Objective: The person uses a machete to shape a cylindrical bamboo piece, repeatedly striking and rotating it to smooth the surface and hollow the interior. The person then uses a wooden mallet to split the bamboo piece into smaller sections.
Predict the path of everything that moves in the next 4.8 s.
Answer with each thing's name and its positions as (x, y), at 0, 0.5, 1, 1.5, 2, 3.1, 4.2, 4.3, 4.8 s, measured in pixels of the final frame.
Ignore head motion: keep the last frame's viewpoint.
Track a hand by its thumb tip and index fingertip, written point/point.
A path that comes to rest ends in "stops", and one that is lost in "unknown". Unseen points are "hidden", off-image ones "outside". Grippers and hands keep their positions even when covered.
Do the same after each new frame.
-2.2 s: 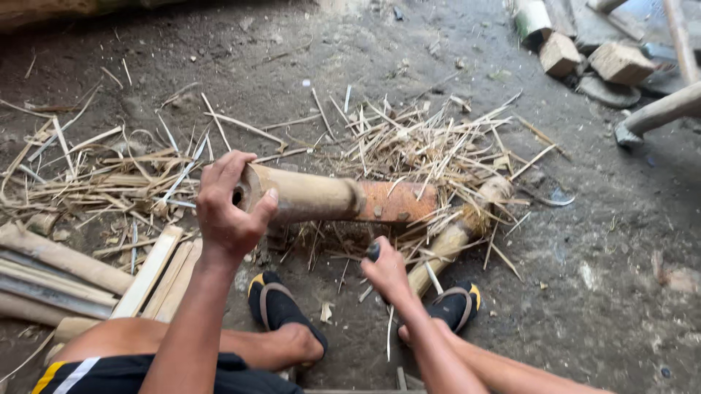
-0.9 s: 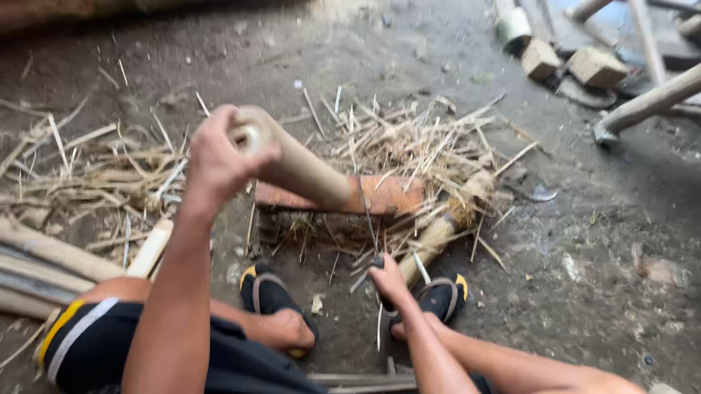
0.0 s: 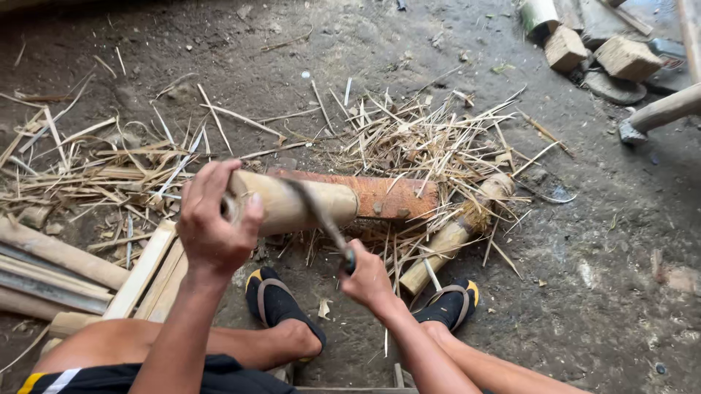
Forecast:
short hollow bamboo cylinder: (289, 204) (286, 199) (282, 201) (280, 203) (276, 191) (317, 168) (297, 172) (298, 165) (298, 162)
black-handled machete: (322, 216) (370, 201) (353, 193) (365, 206) (344, 198) (376, 207) (325, 200) (358, 185) (358, 180)
left hand: (254, 195)/(233, 160) (239, 190)/(220, 159) (240, 182)/(216, 155) (231, 180)/(209, 154) (229, 168)/(209, 157) (306, 178)/(273, 119) (271, 143)/(237, 120) stops
right hand: (346, 261)/(352, 254) (371, 251)/(376, 245) (355, 246)/(361, 235) (363, 246)/(369, 239) (350, 253)/(357, 246) (375, 260)/(382, 255) (343, 243)/(349, 237) (354, 236)/(359, 232) (357, 233)/(363, 228)

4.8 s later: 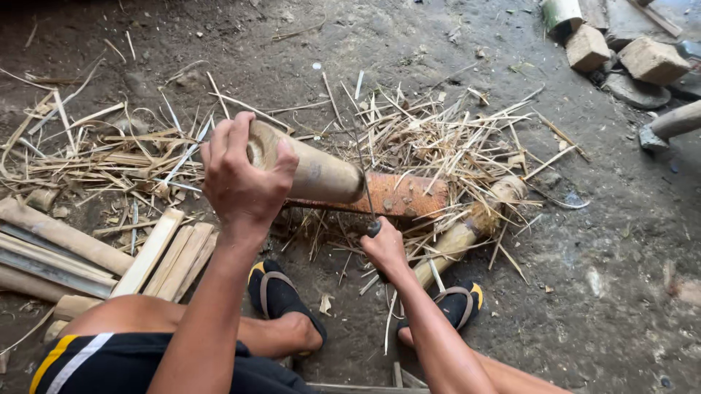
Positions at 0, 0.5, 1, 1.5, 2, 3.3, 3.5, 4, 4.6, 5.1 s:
short hollow bamboo cylinder: (307, 170) (302, 177) (304, 183) (293, 181) (300, 184) (294, 186) (298, 187) (290, 182) (295, 182) (290, 187)
black-handled machete: (366, 186) (341, 181) (331, 203) (306, 201) (356, 213) (365, 198) (309, 201) (366, 196) (354, 202) (333, 213)
left hand: (281, 149)/(246, 124) (282, 154)/(245, 124) (280, 161)/(235, 147) (249, 152)/(209, 144) (263, 162)/(225, 145) (271, 192)/(243, 150) (271, 183)/(240, 142) (264, 181)/(237, 138) (263, 174)/(230, 143) (255, 176)/(224, 152)
right hand: (363, 240)/(370, 235) (357, 249)/(363, 242) (348, 265)/(353, 253) (335, 266)/(341, 253) (360, 261)/(367, 257) (364, 259)/(376, 251) (345, 265)/(353, 257) (362, 253)/(368, 245) (362, 254)/(368, 246) (354, 262)/(358, 257)

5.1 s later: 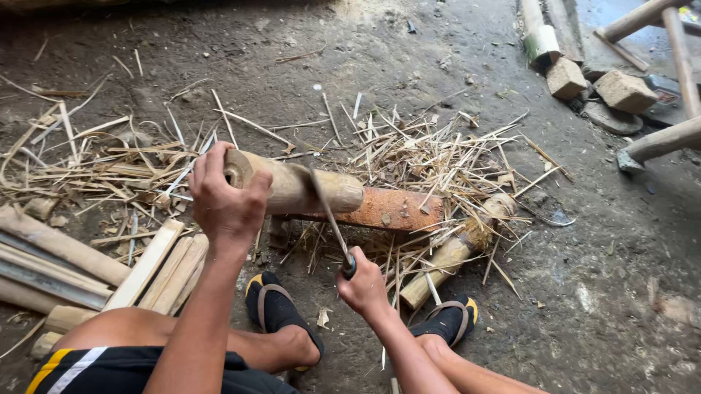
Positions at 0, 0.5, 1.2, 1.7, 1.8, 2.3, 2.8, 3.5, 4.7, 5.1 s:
short hollow bamboo cylinder: (294, 188) (311, 175) (317, 202) (304, 201) (306, 178) (297, 189) (290, 178) (303, 185) (309, 188) (305, 182)
black-handled machete: (331, 217) (382, 215) (368, 205) (372, 217) (360, 196) (374, 207) (355, 204) (371, 223) (332, 204) (328, 205)
left hand: (261, 177)/(231, 153) (288, 166)/(254, 130) (280, 194)/(262, 161) (273, 178)/(256, 146) (273, 172)/(254, 142) (257, 170)/(238, 147) (245, 158)/(228, 142) (286, 173)/(240, 120) (272, 170)/(258, 145) (264, 163)/(248, 144)
right hand: (350, 264)/(355, 260) (373, 274)/(379, 272) (367, 253)/(372, 245) (376, 243)/(381, 236) (369, 247)/(376, 238) (375, 254)/(382, 249) (360, 254)/(367, 246) (368, 268)/(373, 263) (353, 261)/(356, 252) (340, 268)/(348, 259)

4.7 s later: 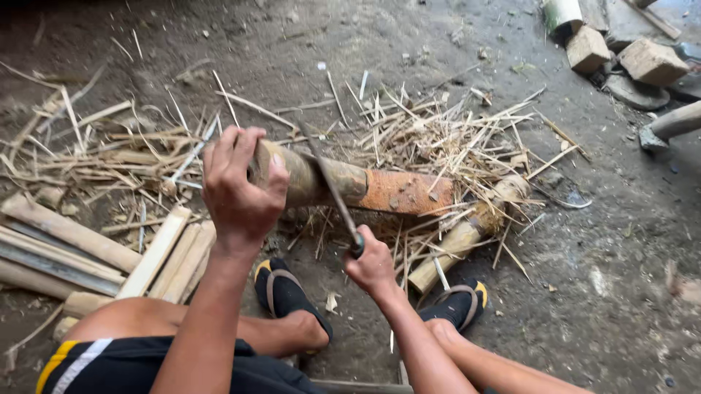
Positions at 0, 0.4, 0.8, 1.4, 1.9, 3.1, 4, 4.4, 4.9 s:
short hollow bamboo cylinder: (309, 178) (305, 172) (300, 173) (311, 176) (317, 196) (309, 188) (309, 195) (304, 187) (317, 140)
black-handled machete: (334, 193) (331, 194) (350, 200) (368, 216) (350, 214) (337, 205) (349, 208) (347, 204) (380, 210)
left hand: (271, 160)/(256, 134) (262, 152)/(245, 132) (259, 146)/(237, 126) (276, 160)/(256, 133) (285, 188)/(275, 163) (271, 187)/(261, 162) (270, 195)/(265, 171) (263, 182)/(255, 159) (291, 91)/(281, 84)
right hand: (355, 250)/(359, 241) (342, 257)/(350, 248) (354, 248)/(360, 243) (367, 258)/(374, 254) (357, 249)/(362, 245) (358, 258)/(363, 248) (368, 255)/(375, 247) (360, 266)/(367, 263) (369, 263)/(377, 262)

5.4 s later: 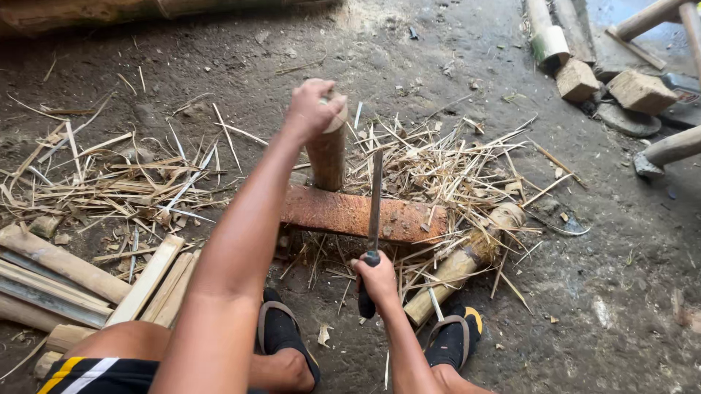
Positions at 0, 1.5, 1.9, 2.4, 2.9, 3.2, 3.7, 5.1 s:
short hollow bamboo cylinder: (328, 144) (334, 157) (348, 152) (334, 150) (337, 149) (338, 146) (326, 143) (323, 143)
black-handled machete: (375, 219) (372, 230) (382, 228) (385, 230) (392, 230) (388, 231) (383, 233) (446, 224)
left hand: (340, 107)/(331, 85) (355, 124)/(309, 114) (368, 116)/(327, 116) (310, 121)/(310, 136) (352, 141)/(296, 111) (353, 159)/(318, 102) (349, 145)/(299, 98) (426, 274)/(415, 271)
right hand: (354, 264)/(362, 263) (356, 268)/(366, 269) (363, 267)/(373, 270) (366, 269)/(375, 270) (373, 269)/(381, 271) (370, 270)/(379, 273) (366, 273)/(374, 276) (446, 262)/(437, 263)

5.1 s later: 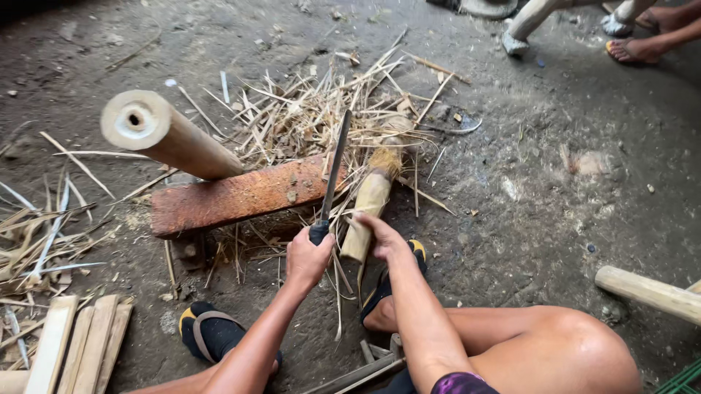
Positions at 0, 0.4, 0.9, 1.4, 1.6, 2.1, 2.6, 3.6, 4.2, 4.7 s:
short hollow bamboo cylinder: (175, 139) (175, 139) (175, 139) (175, 139) (175, 139) (175, 139) (175, 139) (175, 139) (215, 148) (188, 137)
black-handled machete: (333, 182) (265, 178) (187, 251) (200, 232) (197, 237) (195, 235) (196, 234) (199, 230) (201, 223) (139, 204)
frayed wooden club mallet: (377, 186) (358, 136) (214, 192) (206, 199) (201, 202) (203, 200) (204, 200) (151, 84) (123, 47) (170, 14)
left hand: (331, 236)/(322, 237) (283, 254)/(267, 242) (230, 326)/(213, 314) (258, 304)/(239, 295) (256, 303)/(236, 296) (255, 301)/(238, 295) (255, 302)/(235, 294) (256, 298)/(242, 295) (216, 297)/(196, 285) (141, 289)/(134, 283)
right hand: (357, 217)/(353, 220) (333, 208)/(384, 176) (258, 292)/(276, 205) (246, 292)/(261, 212) (246, 291)/(257, 213) (249, 289)/(264, 205) (247, 292)/(261, 210) (232, 223)/(220, 140) (174, 209)/(181, 112) (175, 167)/(224, 66)

